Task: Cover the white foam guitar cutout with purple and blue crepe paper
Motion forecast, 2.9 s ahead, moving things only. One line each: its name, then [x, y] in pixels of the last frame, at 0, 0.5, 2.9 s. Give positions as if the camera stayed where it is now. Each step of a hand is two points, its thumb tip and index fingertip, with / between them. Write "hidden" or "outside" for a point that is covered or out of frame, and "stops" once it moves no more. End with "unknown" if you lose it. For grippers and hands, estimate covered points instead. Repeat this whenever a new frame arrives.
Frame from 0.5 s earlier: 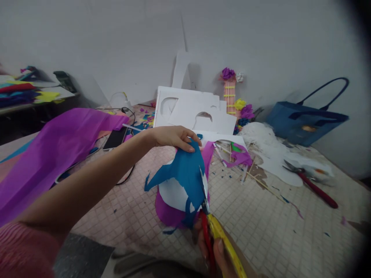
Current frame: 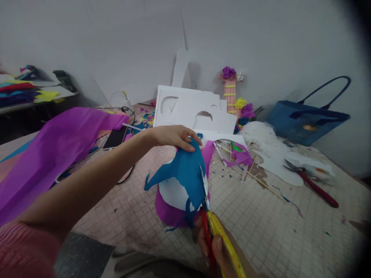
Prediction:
scissors with yellow and red handles: [209, 215] [209, 214] [205, 205]
right hand: [213, 235]/[194, 229] [208, 233]/[195, 231] [204, 223]/[191, 221]

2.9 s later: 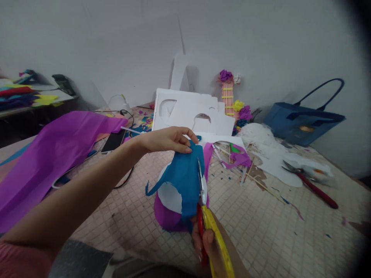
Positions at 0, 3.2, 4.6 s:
scissors with yellow and red handles: [204, 208] hidden [173, 177]
large blue crepe paper piece: [185, 175] [186, 184] [133, 174]
left hand: [194, 153]/[198, 146] [199, 167]/[206, 153] [139, 153]/[146, 147]

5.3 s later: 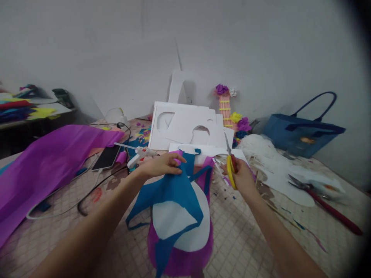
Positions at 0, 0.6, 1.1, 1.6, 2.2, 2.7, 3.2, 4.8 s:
scissors with yellow and red handles: [185, 189] [201, 177] [203, 178] [225, 176] [228, 175] [230, 173] [230, 173] [227, 174]
large blue crepe paper piece: [174, 189] [175, 187] [173, 171] [179, 170] [181, 168] stops
left hand: [184, 173]/[186, 165] [176, 176]/[177, 171] [170, 166]/[167, 166] [174, 165]/[172, 166] [174, 168]/[173, 166] [175, 165]/[173, 166] [174, 166]/[172, 166] [170, 171]/[175, 166]

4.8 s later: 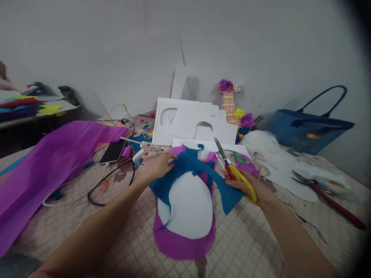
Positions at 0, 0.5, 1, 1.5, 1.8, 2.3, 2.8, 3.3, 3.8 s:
scissors with yellow and red handles: [230, 168] [225, 169] [226, 168] [224, 168] [223, 168] [222, 168] [224, 167] [227, 166] [209, 173]
large blue crepe paper piece: [185, 164] [193, 164] [187, 163] [186, 163] [185, 163] [188, 164] [190, 166] [186, 160] [186, 169]
left hand: [173, 165]/[179, 161] [187, 173]/[189, 172] [146, 159]/[143, 158] [143, 157]/[138, 159] [144, 158]/[138, 157] [178, 187]/[175, 190] [209, 175]/[204, 180] [187, 162]/[188, 165] [187, 159]/[186, 159]
right hand: [224, 181]/[226, 176] [221, 185]/[221, 179] [223, 184]/[222, 178] [221, 183]/[220, 177] [220, 183]/[220, 178] [216, 183]/[217, 177] [214, 180]/[216, 176] [214, 182]/[215, 176] [199, 185]/[205, 182]

